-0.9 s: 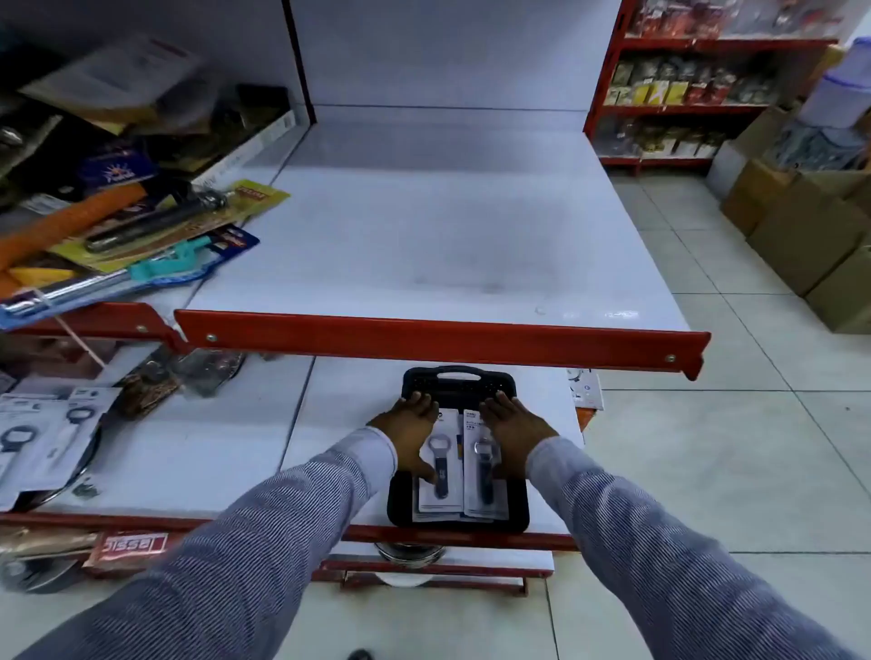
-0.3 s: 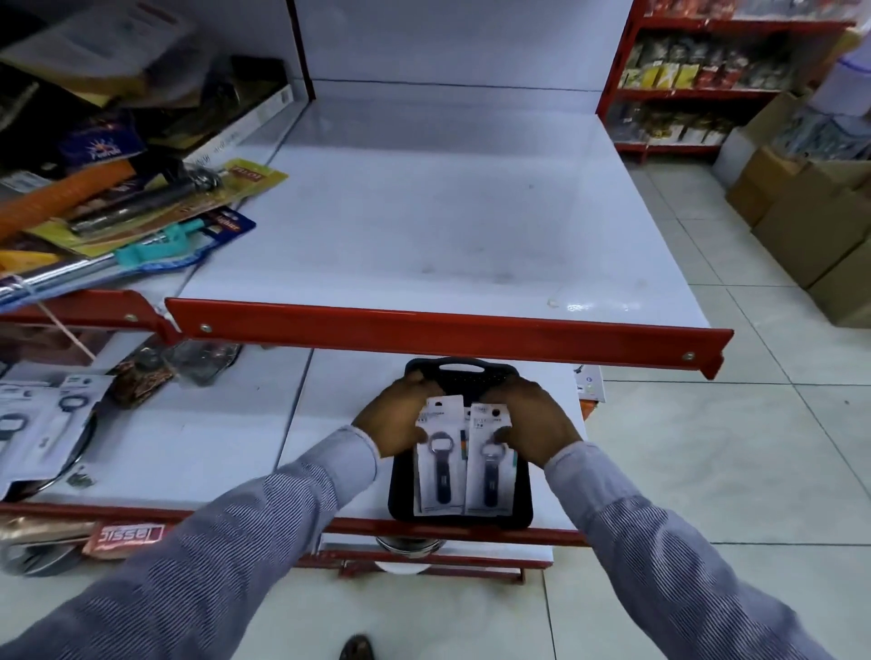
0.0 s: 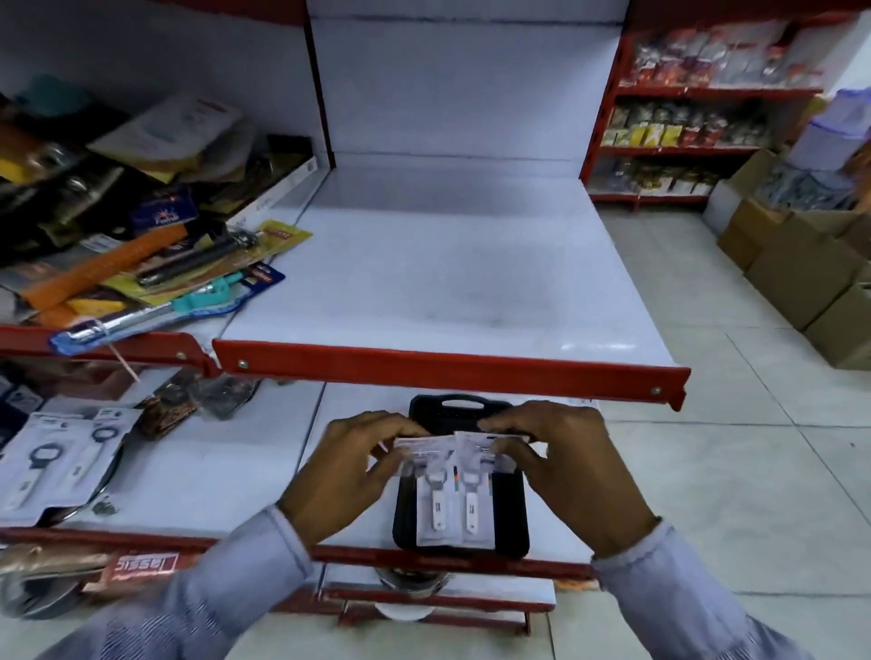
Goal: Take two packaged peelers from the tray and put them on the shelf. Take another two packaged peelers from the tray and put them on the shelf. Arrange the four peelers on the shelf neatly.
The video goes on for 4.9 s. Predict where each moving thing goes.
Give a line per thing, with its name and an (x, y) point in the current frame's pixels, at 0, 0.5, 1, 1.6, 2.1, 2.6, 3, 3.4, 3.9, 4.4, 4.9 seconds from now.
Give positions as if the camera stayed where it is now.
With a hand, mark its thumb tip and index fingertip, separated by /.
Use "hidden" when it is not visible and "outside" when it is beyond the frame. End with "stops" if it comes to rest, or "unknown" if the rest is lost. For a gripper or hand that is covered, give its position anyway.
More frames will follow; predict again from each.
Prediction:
packaged black-handled peeler: (425, 446) (374, 261) (378, 299) stops
packaged black-handled peeler: (487, 444) (478, 259) (467, 316) stops
packaged white-handled peeler: (435, 501) (435, 501) (435, 501) (435, 501) (435, 501) (437, 480) (441, 440) (501, 284) (513, 310) (524, 317) (530, 319)
packaged white-handled peeler: (474, 501) (474, 501) (474, 501) (474, 501) (474, 501) (475, 480) (527, 432) (632, 269) (586, 315) (590, 323) (593, 324)
left hand: (403, 451)/(427, 436) (361, 198)/(358, 165) (388, 257)/(361, 215) (446, 494)/(451, 453) (432, 514)/(442, 424) (428, 479)/(445, 439) (423, 414)/(426, 384) (485, 223)/(475, 191) (520, 273)/(506, 245) (532, 335)/(529, 284) (539, 346)/(535, 291)
right hand: (499, 442)/(483, 423) (499, 183)/(486, 167) (462, 244)/(464, 212) (528, 479)/(504, 437) (482, 519)/(477, 436) (487, 478)/(485, 444) (527, 406)/(525, 382) (643, 196)/(648, 181) (597, 262)/(608, 259) (590, 336)/(580, 304) (584, 339)/(573, 303)

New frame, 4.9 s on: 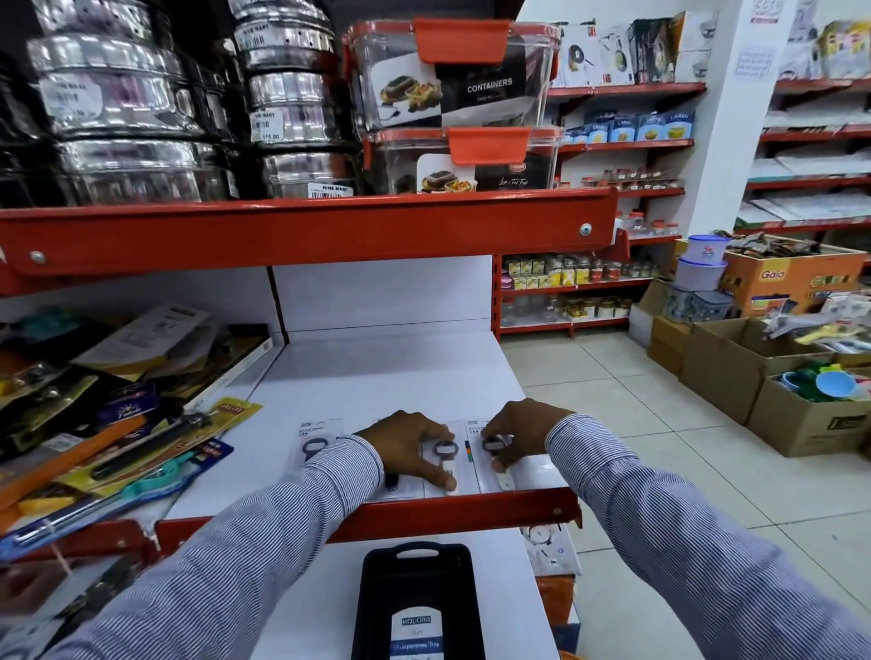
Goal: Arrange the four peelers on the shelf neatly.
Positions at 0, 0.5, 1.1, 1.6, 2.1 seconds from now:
packaged black-handled peeler: (313, 452) (313, 452) (311, 466) (322, 464) (330, 465)
packaged black-handled peeler: (392, 479) (393, 459) stops
left hand: (454, 483)/(451, 432) (409, 477)/(400, 430) (371, 467)/(374, 414) (342, 480)/(351, 430) (329, 498)/(348, 438)
right hand: (493, 470)/(485, 438) (496, 469)/(458, 437) (496, 470)/(456, 442) stops

